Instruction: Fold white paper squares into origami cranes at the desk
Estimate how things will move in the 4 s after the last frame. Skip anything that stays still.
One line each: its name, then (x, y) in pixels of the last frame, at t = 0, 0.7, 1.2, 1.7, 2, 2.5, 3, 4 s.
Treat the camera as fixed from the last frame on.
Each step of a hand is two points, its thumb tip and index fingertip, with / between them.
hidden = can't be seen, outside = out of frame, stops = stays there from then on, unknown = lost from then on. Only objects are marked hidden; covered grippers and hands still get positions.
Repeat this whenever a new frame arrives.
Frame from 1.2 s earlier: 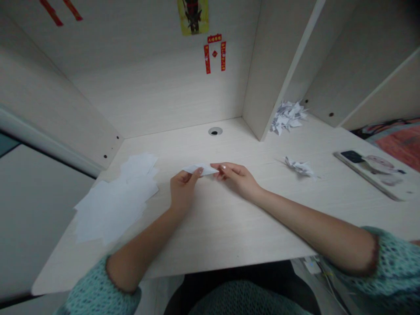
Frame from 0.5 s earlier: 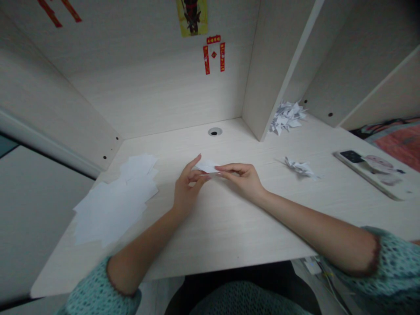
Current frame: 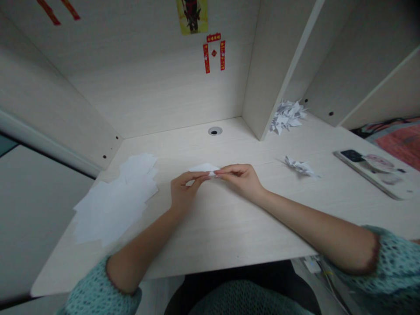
left hand: (207, 176)/(208, 174) (208, 176)/(208, 172) (209, 175)/(208, 171) (209, 175)/(207, 170) (208, 174)/(207, 170) (208, 175)/(207, 171) (209, 174)/(207, 171) (207, 173)/(189, 180)
right hand: (217, 177)/(216, 174) (217, 175)/(216, 172) (217, 174)/(216, 169) (217, 174)/(217, 170) (218, 174)/(216, 170) (217, 174)/(217, 170) (217, 173)/(216, 169) (220, 170)/(217, 161)

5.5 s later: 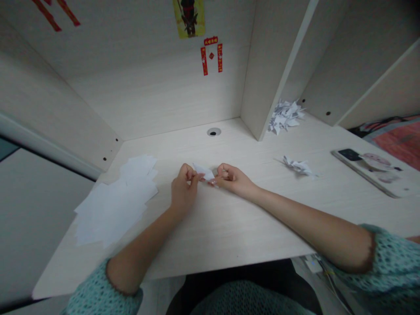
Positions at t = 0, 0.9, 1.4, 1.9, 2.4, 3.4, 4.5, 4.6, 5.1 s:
partly folded white paper crane: (205, 173) (211, 169) (211, 172) (216, 169) (217, 169) (218, 167) (219, 167) (219, 167) (216, 168)
left hand: (202, 174)/(192, 180) (209, 176)/(207, 168) (208, 177)/(207, 169) (208, 178)/(208, 176) (210, 180)/(210, 178) (206, 176)/(206, 176) stops
right hand: (212, 182)/(220, 178) (217, 174)/(213, 164) (216, 181)/(212, 169) (217, 177)/(216, 175) stops

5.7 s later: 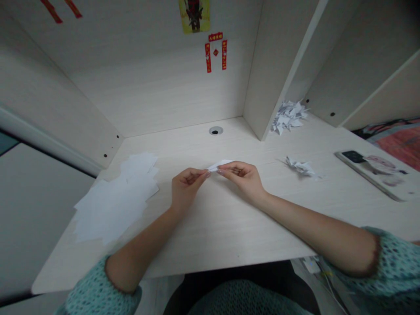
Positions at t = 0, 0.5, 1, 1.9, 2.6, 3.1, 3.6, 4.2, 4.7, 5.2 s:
partly folded white paper crane: (218, 165) (218, 165) (218, 165) (218, 166) (217, 167) (220, 166) (220, 167) (223, 168) (222, 166) (226, 170)
left hand: (210, 175)/(207, 173) (207, 174)/(204, 166) (207, 173)/(206, 166) (208, 173)/(207, 168) (207, 173)/(204, 164) (213, 175)/(214, 180) (214, 178)/(214, 183) (215, 179)/(215, 185) (215, 179)/(214, 183) (218, 181)/(219, 187)
right hand: (220, 174)/(220, 169) (220, 172)/(220, 169) (221, 172)/(221, 169) (221, 170)/(221, 169) (222, 171)/(226, 172) (220, 170)/(228, 170) (220, 170)/(232, 171) (217, 176)/(230, 168) (223, 167)/(227, 156) (218, 173)/(219, 179)

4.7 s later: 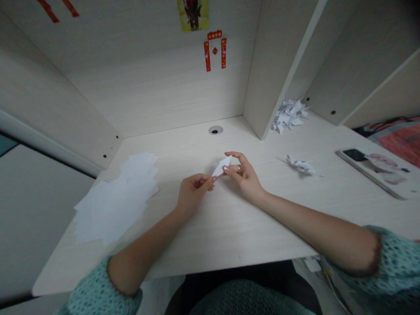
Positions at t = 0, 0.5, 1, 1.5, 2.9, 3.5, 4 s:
partly folded white paper crane: (222, 166) (227, 170) (231, 162) (223, 179) (213, 178) (211, 173) (210, 173)
left hand: (215, 179)/(215, 183) (219, 181)/(219, 187) (212, 176)/(214, 180) (216, 180)/(218, 183) (212, 175)/(210, 183) (211, 175)/(213, 172) (216, 180)/(216, 173)
right hand: (223, 167)/(227, 156) (218, 173)/(219, 179) (225, 162)/(226, 168) (216, 190)/(219, 189) (214, 180)/(214, 186) (217, 179)/(216, 174) (218, 179)/(217, 177)

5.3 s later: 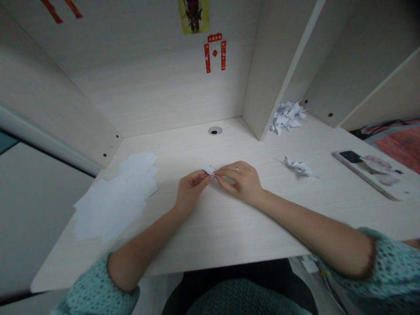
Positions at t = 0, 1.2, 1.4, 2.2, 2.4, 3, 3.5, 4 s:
left hand: (213, 177)/(215, 176) (213, 180)/(214, 168) (213, 179)/(213, 168) (214, 180)/(210, 173) (214, 180)/(210, 175) (209, 176)/(208, 165) stops

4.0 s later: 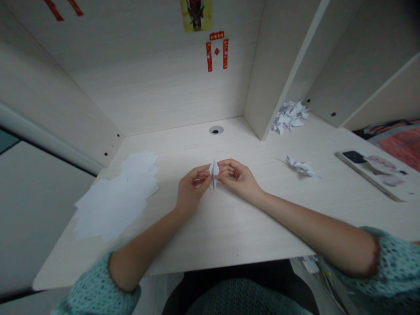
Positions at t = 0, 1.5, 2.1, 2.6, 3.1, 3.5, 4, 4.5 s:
left hand: (212, 178)/(211, 167) (215, 178)/(216, 174) (211, 174)/(211, 180) (209, 173)/(207, 184) (208, 171)/(209, 180) (207, 171)/(209, 180) (207, 170)/(207, 180) (211, 163)/(211, 173)
right hand: (216, 179)/(216, 167) (217, 179)/(218, 166) (215, 177)/(213, 173) (212, 184)/(213, 184) (211, 183)/(212, 188) (212, 183)/(212, 189) (211, 184)/(212, 192) (213, 182)/(214, 188)

